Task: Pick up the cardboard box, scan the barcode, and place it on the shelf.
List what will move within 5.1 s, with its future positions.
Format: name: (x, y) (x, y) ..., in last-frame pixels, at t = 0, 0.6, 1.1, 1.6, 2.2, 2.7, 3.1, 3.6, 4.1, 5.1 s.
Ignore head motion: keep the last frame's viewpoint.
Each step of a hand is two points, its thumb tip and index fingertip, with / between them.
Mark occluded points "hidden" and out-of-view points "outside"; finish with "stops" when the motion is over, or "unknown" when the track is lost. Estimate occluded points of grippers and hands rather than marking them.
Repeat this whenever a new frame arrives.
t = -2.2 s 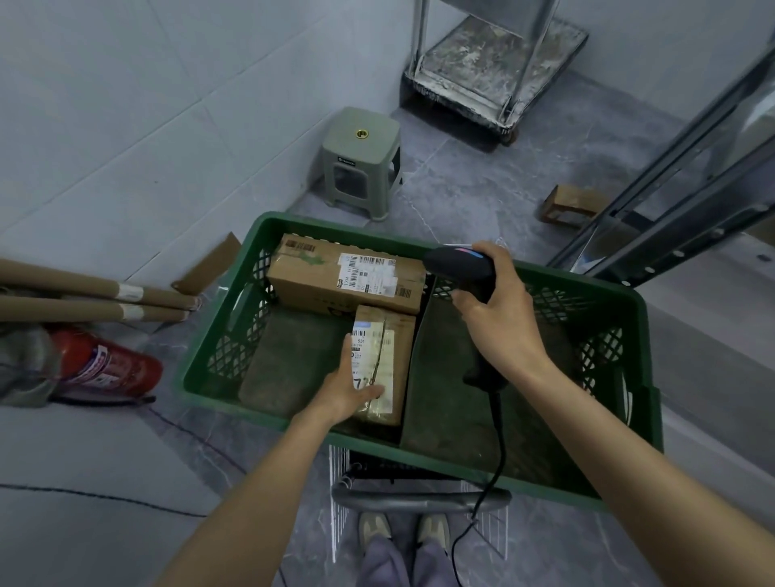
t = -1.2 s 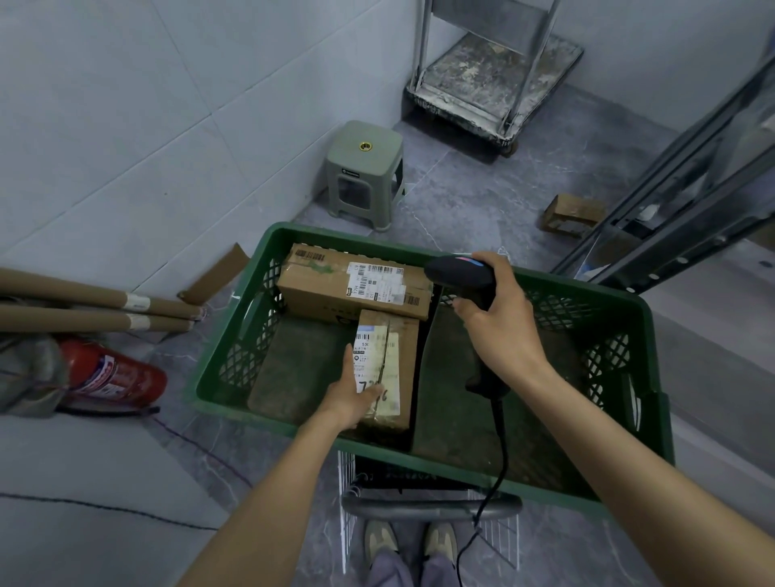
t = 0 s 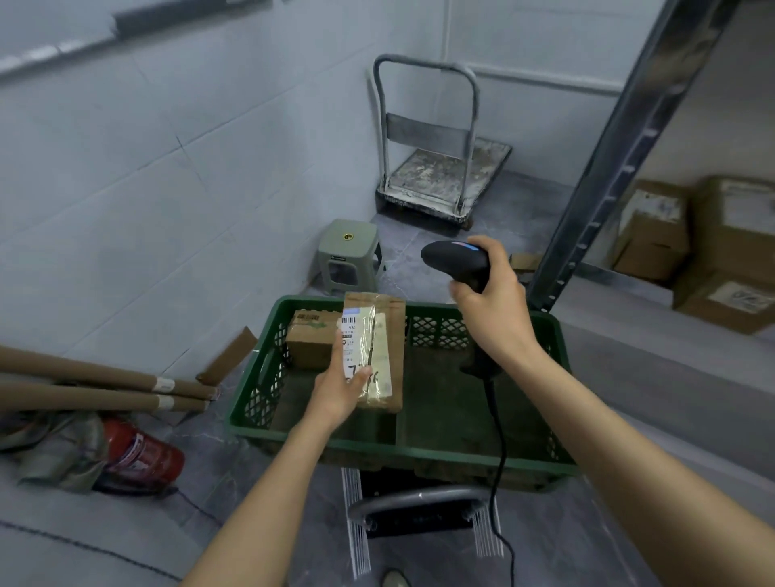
small cardboard box with yellowish tape: (373, 351) (581, 396) outside outside hidden hidden hidden outside outside outside
black corded barcode scanner: (465, 267) outside outside hidden hidden hidden hidden hidden hidden hidden
left hand: (369, 365)/(339, 327) (573, 414)/(534, 350) outside outside unknown
right hand: (458, 282)/(465, 238) outside unknown

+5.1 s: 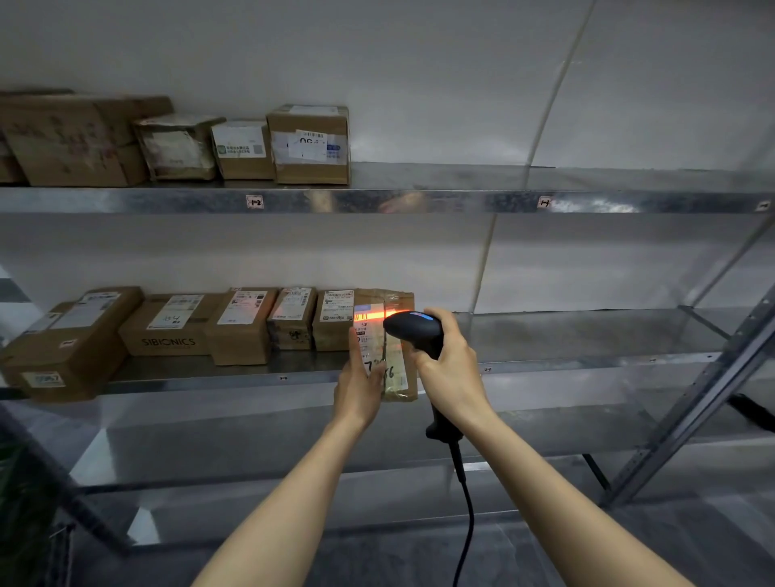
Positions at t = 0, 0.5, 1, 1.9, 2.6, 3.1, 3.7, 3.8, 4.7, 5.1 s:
small cardboard box with yellowish tape: (384, 345) (382, 345) (389, 349) (387, 327) (385, 326) (386, 322) stops
black corded barcode scanner: (421, 334) (421, 329) (435, 319) (439, 279) (431, 279) (433, 282) (434, 273) (434, 272) (308, 287) (109, 348)
left hand: (381, 359)/(350, 325) (378, 358)/(349, 324) (384, 356)/(360, 325) (385, 324)/(361, 307) (384, 312)/(358, 306) (399, 320)/(366, 305) (399, 310)/(366, 296) (398, 310)/(365, 296) (257, 347)/(200, 336) (20, 454)/outside
right hand: (415, 350)/(418, 308) (416, 346)/(417, 308) (430, 334)/(434, 296) (438, 290)/(439, 263) (429, 289)/(432, 263) (431, 292)/(434, 265) (430, 283)/(434, 257) (430, 282)/(434, 258) (306, 299)/(300, 268) (112, 364)/(88, 324)

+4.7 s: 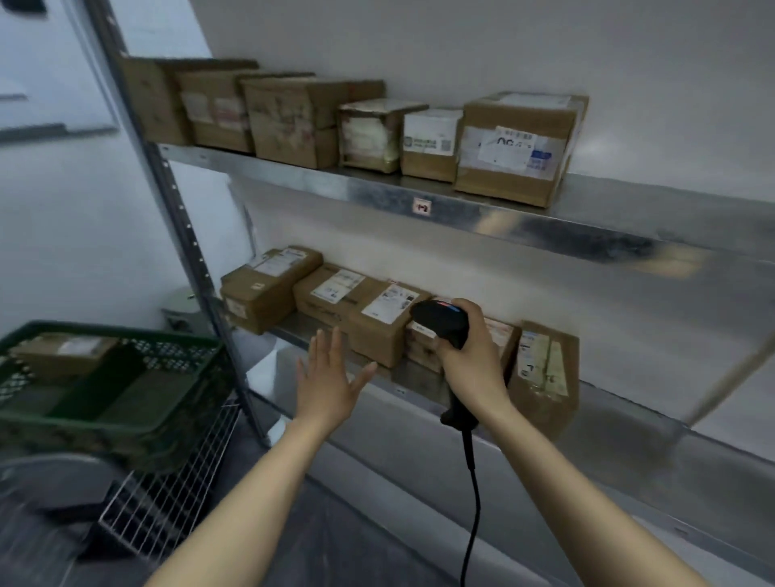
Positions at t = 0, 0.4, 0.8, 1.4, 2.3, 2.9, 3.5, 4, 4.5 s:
black corded barcode scanner: (446, 324) (240, 324) (32, 320) (14, 273) (48, 265) (80, 288) (112, 299) stops
left hand: (373, 363)/(333, 327) (173, 378)/(131, 348) outside outside (17, 335)/outside (72, 339)/(44, 351) (93, 338)/(60, 354) (97, 342)/(61, 359) (88, 347)/(57, 360)
right hand: (438, 337)/(445, 298) (239, 338)/(231, 297) (31, 335)/(20, 294) (16, 285)/(1, 255) (46, 276)/(46, 254) (79, 299)/(72, 281) (110, 310)/(104, 292) stops

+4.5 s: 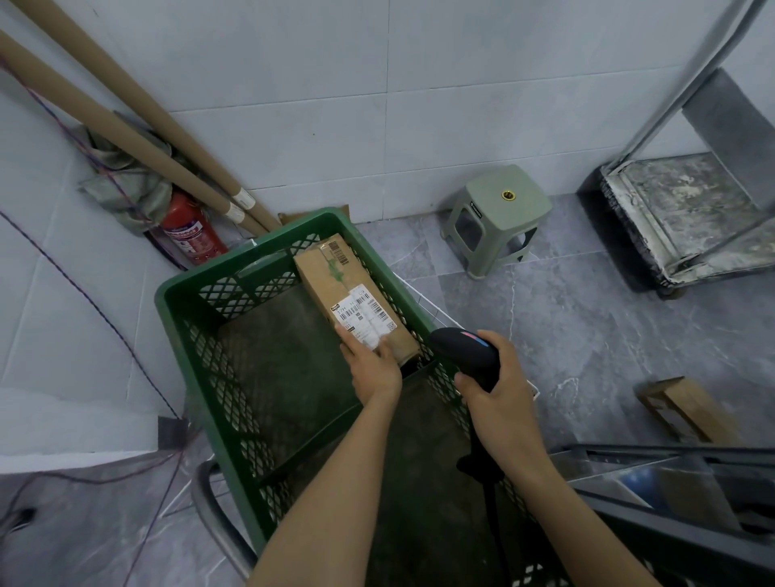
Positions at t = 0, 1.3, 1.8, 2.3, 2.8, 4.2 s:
long cardboard box with green print: (355, 301) (274, 303) (276, 365) outside hidden hidden
black corded barcode scanner: (473, 355) (424, 415) outside hidden hidden hidden
left hand: (381, 336)/(335, 327) (282, 372)/(220, 346) (244, 514)/(168, 442) outside unknown
right hand: (455, 375)/(470, 332) (401, 439)/(416, 378) outside unknown

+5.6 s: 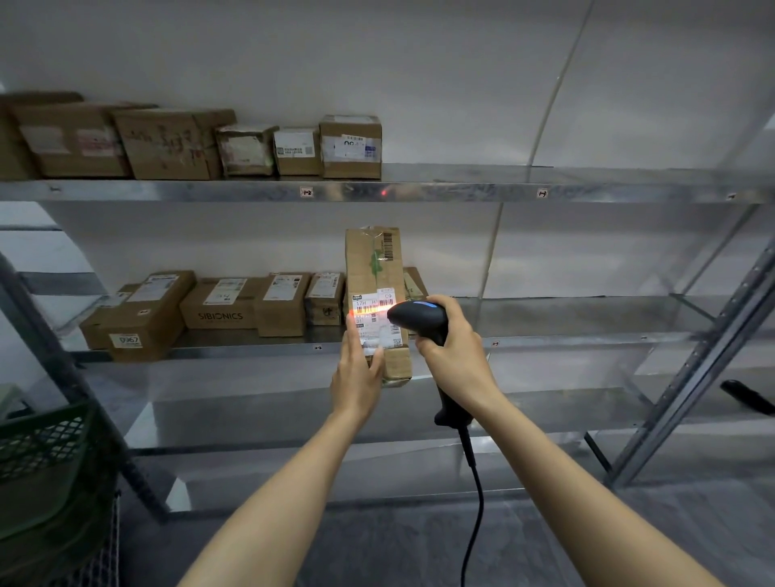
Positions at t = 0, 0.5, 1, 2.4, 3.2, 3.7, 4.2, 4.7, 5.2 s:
long cardboard box with green print: (377, 305) (392, 270) (410, 221) (427, 163) (430, 149) (431, 146) (427, 143) (426, 144) (426, 151)
black corded barcode scanner: (425, 322) (460, 280) (494, 258) (513, 207) (515, 207) (512, 205) (505, 205) (498, 205) (479, 218)
left hand: (378, 344)/(347, 312) (386, 312)/(354, 274) (404, 259)/(372, 218) (471, 202)/(412, 143) (457, 149)/(416, 109) (443, 142)/(406, 102) (434, 124)/(401, 87) (433, 132)/(399, 94) (387, 171)/(349, 130)
right hand: (423, 336)/(420, 299) (457, 298)/(461, 256) (483, 274)/(494, 235) (504, 223)/(514, 188) (506, 223)/(517, 188) (501, 222)/(512, 188) (496, 222)/(504, 190) (490, 220)/(498, 188) (472, 233)/(478, 200)

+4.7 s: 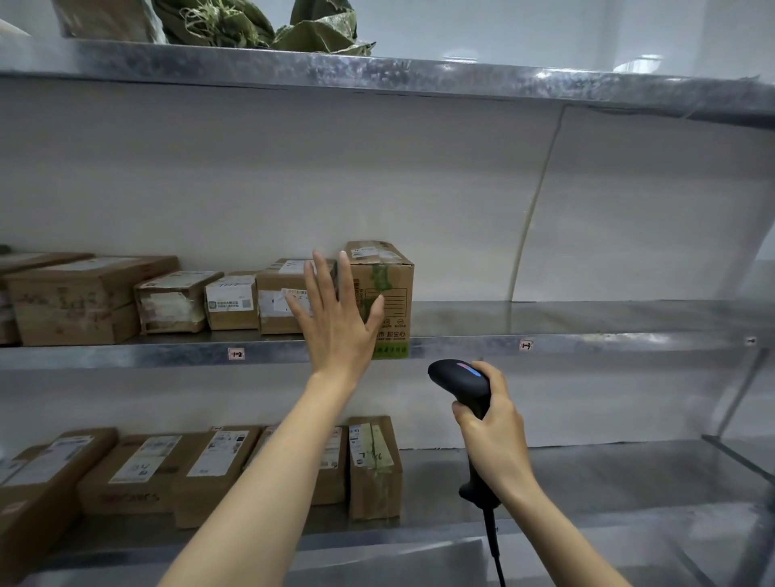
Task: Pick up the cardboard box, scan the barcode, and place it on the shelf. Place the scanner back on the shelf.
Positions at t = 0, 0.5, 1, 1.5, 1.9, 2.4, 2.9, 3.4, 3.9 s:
black corded barcode scanner: (466, 386) (440, 412) (338, 454) (207, 575) outside outside outside outside (335, 586)
left hand: (379, 295)/(337, 254) (314, 352)/(267, 302) (117, 466)/(69, 404) outside outside outside outside outside outside
right hand: (459, 404)/(464, 365) (431, 432)/(436, 388) (331, 478)/(339, 422) outside/(217, 536) outside/(224, 579) outside outside outside/(340, 584) outside/(341, 573)

